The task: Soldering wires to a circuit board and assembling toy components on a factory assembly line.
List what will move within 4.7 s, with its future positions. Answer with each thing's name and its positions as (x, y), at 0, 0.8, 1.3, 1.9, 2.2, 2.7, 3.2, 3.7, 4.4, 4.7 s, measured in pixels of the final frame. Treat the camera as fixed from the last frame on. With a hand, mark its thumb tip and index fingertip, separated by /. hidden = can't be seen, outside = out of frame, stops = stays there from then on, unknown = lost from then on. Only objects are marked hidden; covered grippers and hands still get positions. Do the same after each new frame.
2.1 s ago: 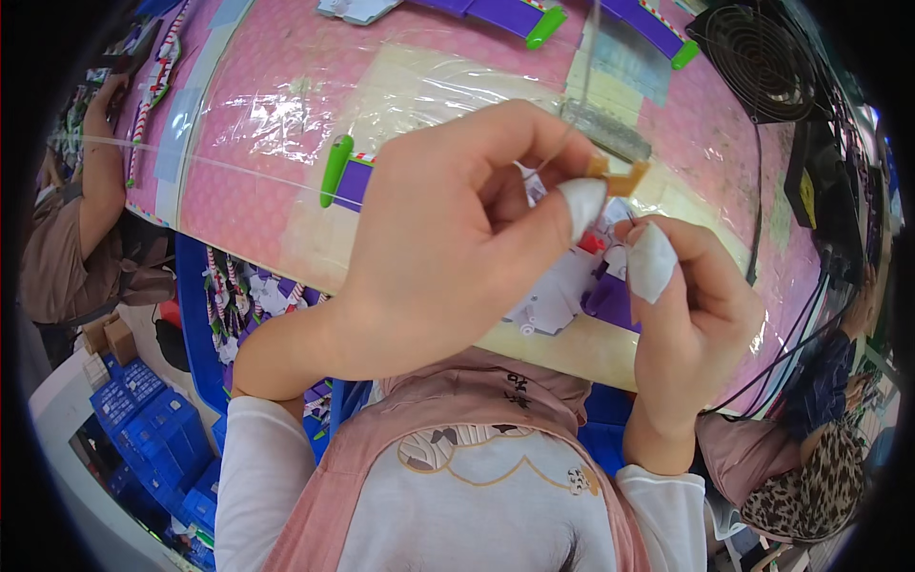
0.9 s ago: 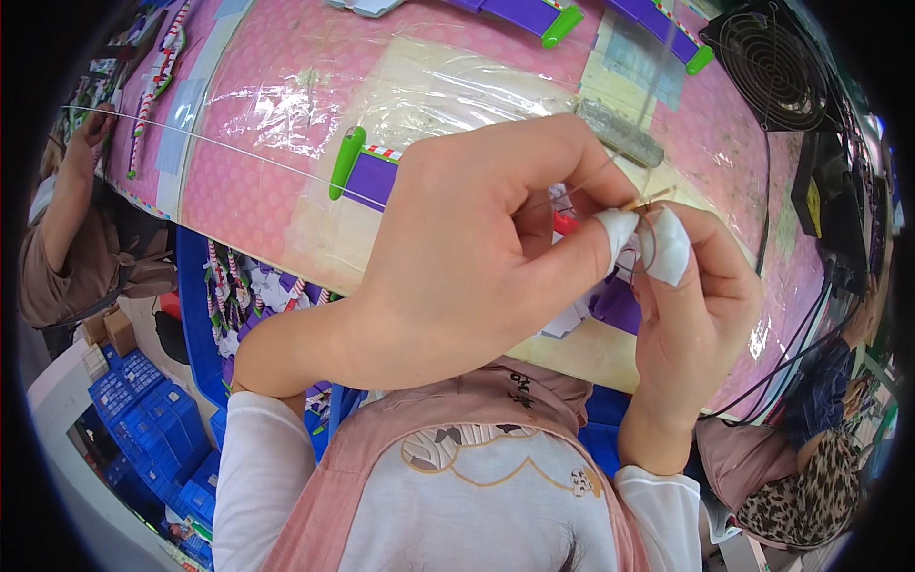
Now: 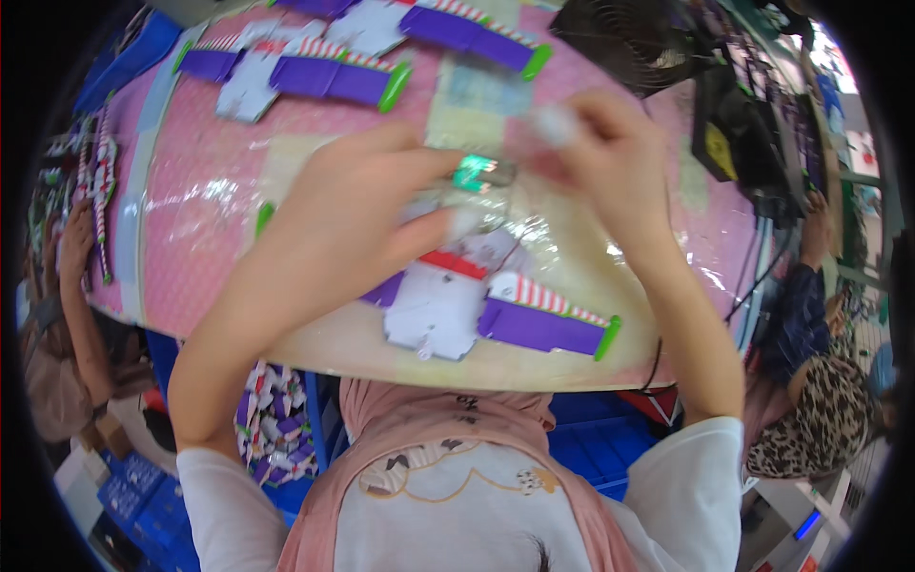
purple and white toy wing assembly: (439, 297) (439, 297) (439, 297) (439, 297) (439, 297) (439, 297) (439, 297) (439, 297) (294, 17) (443, 39)
purple and white toy wing assembly: hidden hidden hidden hidden (122, 141) (122, 141) (122, 141) (122, 141) (112, 145) (132, 164)
small green and tan circuit board: (473, 173) (450, 175) (450, 175) (450, 175) (450, 175) (450, 175) (450, 175) (468, 153) hidden hidden
black-handled soldering iron: hidden (606, 205) (601, 204) (594, 213) (670, 213) (598, 216) (610, 220) (756, 129) hidden hidden
thin silver solder wire: hidden (391, 224) (399, 220) (401, 227) (375, 233) (398, 227) (394, 221) (195, 218) (50, 240) hidden
left hand: (446, 201)/(450, 166) (360, 247)/(352, 237) (364, 245)/(352, 235) (360, 253)/(353, 247) (342, 259)/(340, 235) (355, 250)/(361, 230) (352, 243)/(357, 222) (468, 189)/(486, 155) (129, 155)/(140, 137) (183, 219)/(188, 173)
right hand: (551, 115)/(560, 122) (659, 204)/(629, 204) (658, 202)/(629, 207) (649, 204)/(620, 215) (713, 214)/(687, 217) (654, 214)/(627, 219) (665, 217)/(634, 225) (770, 139)/(761, 136) outside/(412, 22) (388, 114)/(354, 193)

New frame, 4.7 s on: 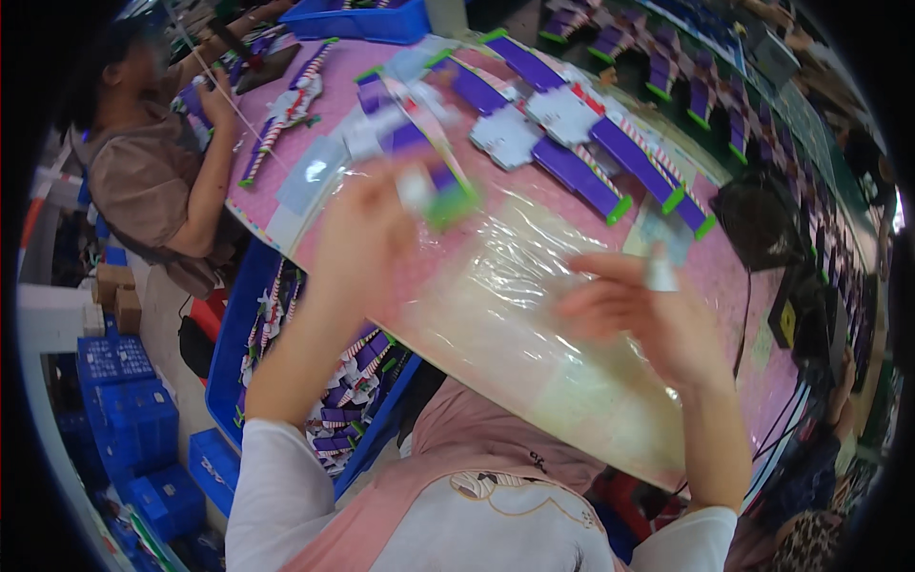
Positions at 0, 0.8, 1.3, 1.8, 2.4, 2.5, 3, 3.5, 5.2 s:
purple and white toy wing assembly: (400, 126) (597, 404) (598, 404) (590, 399) stops
small green and tan circuit board: hidden hidden (651, 326) (638, 328) (655, 362) (645, 359) (630, 338) stops
thin silver solder wire: (222, 89) (475, 283) (491, 270) (465, 182) (623, 355) (613, 335) (594, 320) (595, 328) hidden
left hand: (419, 204)/(434, 170) (528, 315)/(519, 312) (526, 317)/(515, 307) (616, 339)/(604, 324) (612, 378)/(639, 342) (608, 357)/(623, 326) (597, 345)/(603, 322) (593, 353)/(600, 333) (591, 340)/(617, 325)
right hand: (651, 244)/(578, 270) (593, 345)/(592, 323) (600, 372)/(611, 346) (614, 394)/(616, 378) (647, 363)/(639, 354) (643, 357)/(638, 344) (627, 364)/(629, 352) (635, 359)/(626, 356) (696, 339)/(675, 351)

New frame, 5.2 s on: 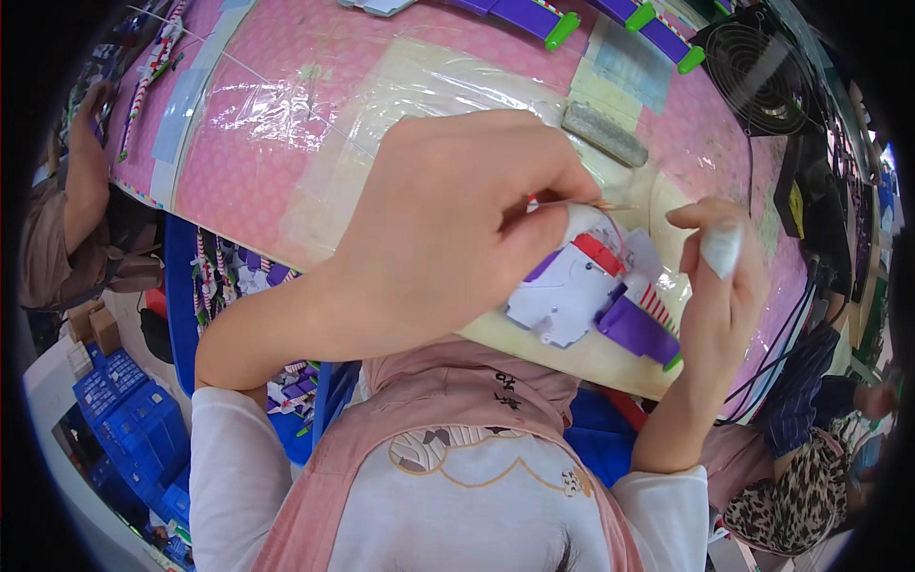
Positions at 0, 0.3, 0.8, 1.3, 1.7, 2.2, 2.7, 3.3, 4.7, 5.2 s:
small green and tan circuit board: (600, 206) (647, 218) (635, 251) (634, 272) (629, 275) (617, 253) (597, 227) (630, 206) (623, 198) (633, 202)
thin silver solder wire: hidden (687, 204) (609, 217) (638, 234) (638, 240) (647, 217) (607, 327) (550, 157) (569, 183) (577, 194)
left hand: (539, 214)/(577, 188) (575, 215)/(624, 194) (573, 293)/(598, 226) (582, 323)/(617, 242) (573, 325)/(612, 251) (564, 283)/(596, 222) (523, 267)/(582, 240) (589, 205)/(583, 183) (574, 204)/(582, 175) (570, 216)/(593, 190)
right hand: (702, 214)/(672, 231) (638, 244)/(636, 233) (616, 280)/(627, 248) (613, 292)/(619, 267) (615, 293)/(619, 268) (632, 275)/(618, 251) (618, 240)/(583, 259) (646, 255)/(643, 259) (639, 221)/(622, 214) (645, 217)/(625, 210)

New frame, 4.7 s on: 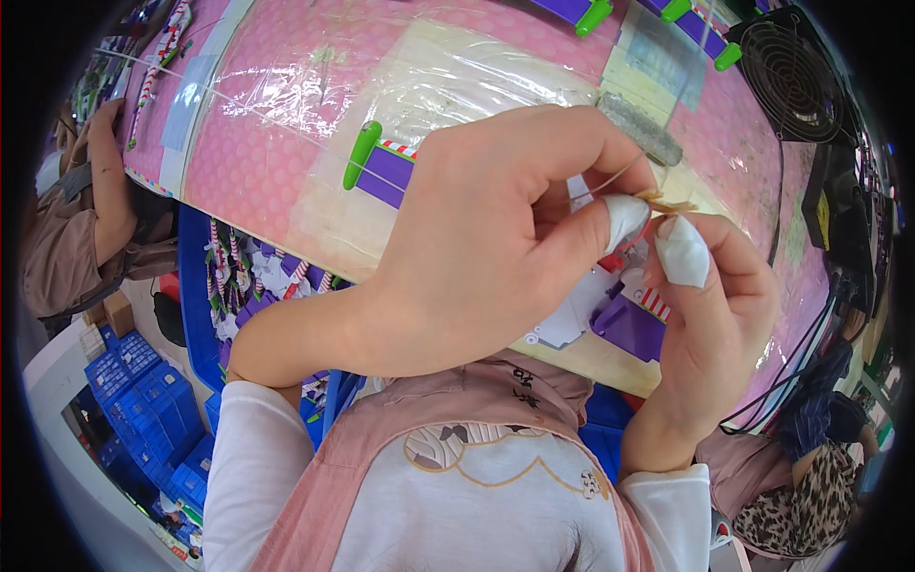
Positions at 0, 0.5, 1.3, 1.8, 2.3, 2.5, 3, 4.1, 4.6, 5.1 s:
small green and tan circuit board: (666, 203) (675, 208) (684, 223) (665, 174) (649, 139) stops
black-handled soldering iron: hidden hidden hidden hidden (856, 228) (838, 265) (737, 218) (725, 222) (771, 250) (723, 220)
thin silver solder wire: (608, 182) (616, 195) (669, 184) (691, 180) (610, 165) (559, 159) (597, 154) (600, 158) (588, 161) (607, 159)
left hand: (613, 205)/(622, 174) (608, 218)/(634, 192) (619, 248)/(643, 231) (622, 178)/(617, 165) (581, 106)/(579, 96) (516, 156)/(509, 148) (537, 158)/(541, 144) (545, 166)/(541, 151) (545, 170)/(548, 151) (546, 161)/(546, 142)
right hand: (679, 228)/(660, 218) (686, 225)/(663, 214) (694, 241)/(671, 224) (642, 118)/(679, 152) (878, 242)/(856, 219) (852, 303)/(842, 259) (782, 233)/(755, 222) (777, 233)/(749, 228) (815, 267)/(792, 268) (772, 231)/(745, 225)

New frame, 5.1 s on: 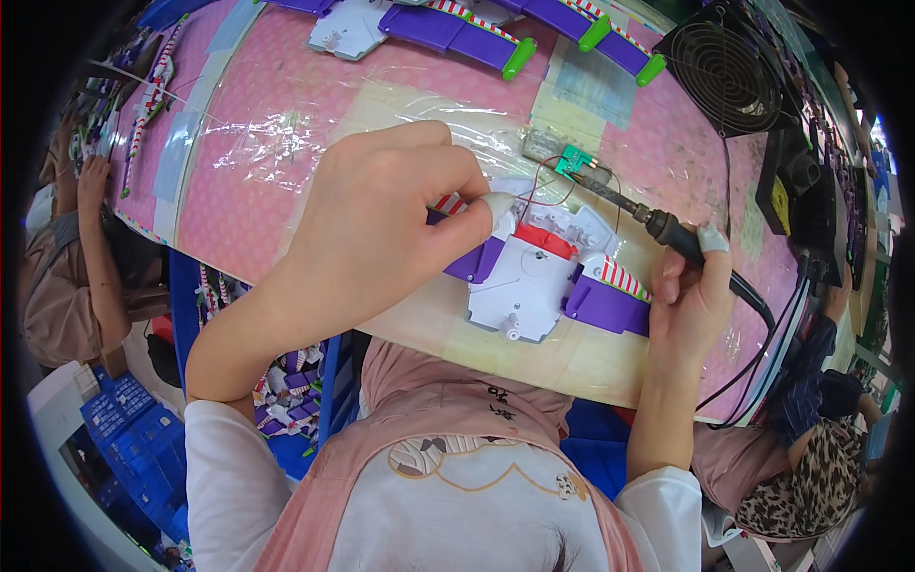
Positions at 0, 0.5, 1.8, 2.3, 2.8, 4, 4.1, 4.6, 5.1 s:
purple and white toy wing assembly: (550, 14) (550, 14) outside outside outside outside outside hidden hidden
purple and white toy wing assembly: (526, 276) (526, 276) outside outside outside outside outside (595, 487) hidden
purple and white toy wing assembly: (623, 50) (623, 50) (623, 50) (623, 50) outside outside outside hidden hidden
purple and white toy wing assembly: (352, 27) (352, 27) (352, 27) (352, 27) outside outside outside hidden hidden
black-handled soldering iron: (665, 227) (840, 246) hidden hidden hidden hidden hidden hidden hidden
left hand: (473, 203)/(471, 187) (501, 160)/(489, 133) (210, 70)/(243, 56) (214, 69)/(242, 57) (216, 69)/(246, 58) (235, 13)/(246, 1) (248, 5)/outside (229, 30)/(238, 22) (205, 84)/(235, 71)
right hand: (716, 229)/(687, 228) (856, 259)/(848, 255) (499, 20)/outside (486, 66)/(520, 27) (607, 57)/(638, 40) outside (603, 564)/(597, 571) (575, 476)/(568, 485) (649, 560)/(646, 562)

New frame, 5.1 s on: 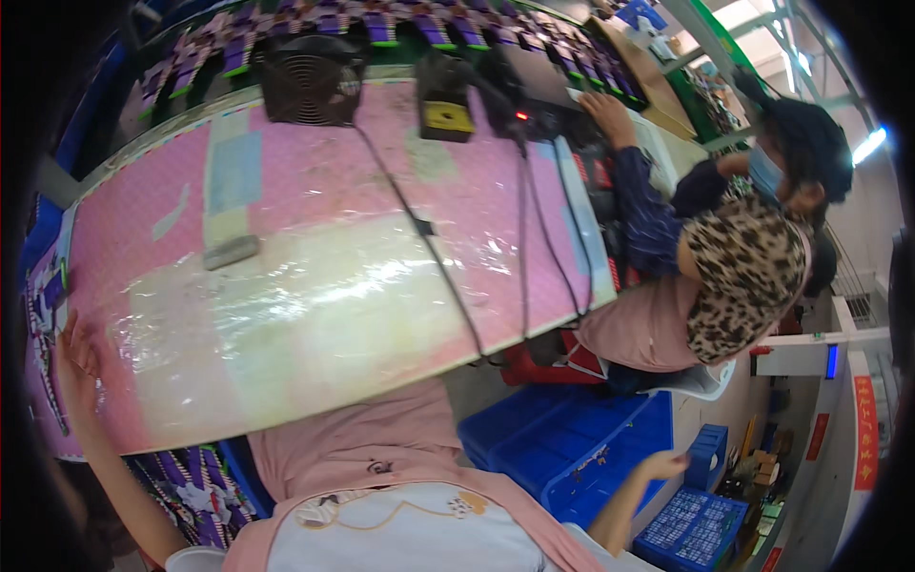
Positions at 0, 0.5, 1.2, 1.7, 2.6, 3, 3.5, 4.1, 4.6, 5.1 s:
purple and white toy wing assembly: (41, 304) (41, 304) (222, 349) (230, 345) stops
small green and tan circuit board: hidden hidden hidden (229, 276) (206, 290) (204, 290) (206, 290) stops
left hand: (65, 333)/(76, 314) (214, 460)/(244, 456) (138, 346)/(141, 328) (179, 316)/(174, 308) (198, 316)/(191, 296) (195, 324)/(191, 303) (199, 326)/(194, 307) (200, 324)/(196, 304) (198, 328)/(193, 307) (204, 331)/(199, 314)
right hand: (679, 450)/(680, 453) (83, 241)/(97, 239) (389, 289)/(395, 281) (253, 357)/(224, 338) (236, 311)/(241, 298) (221, 312)/(229, 306) stops

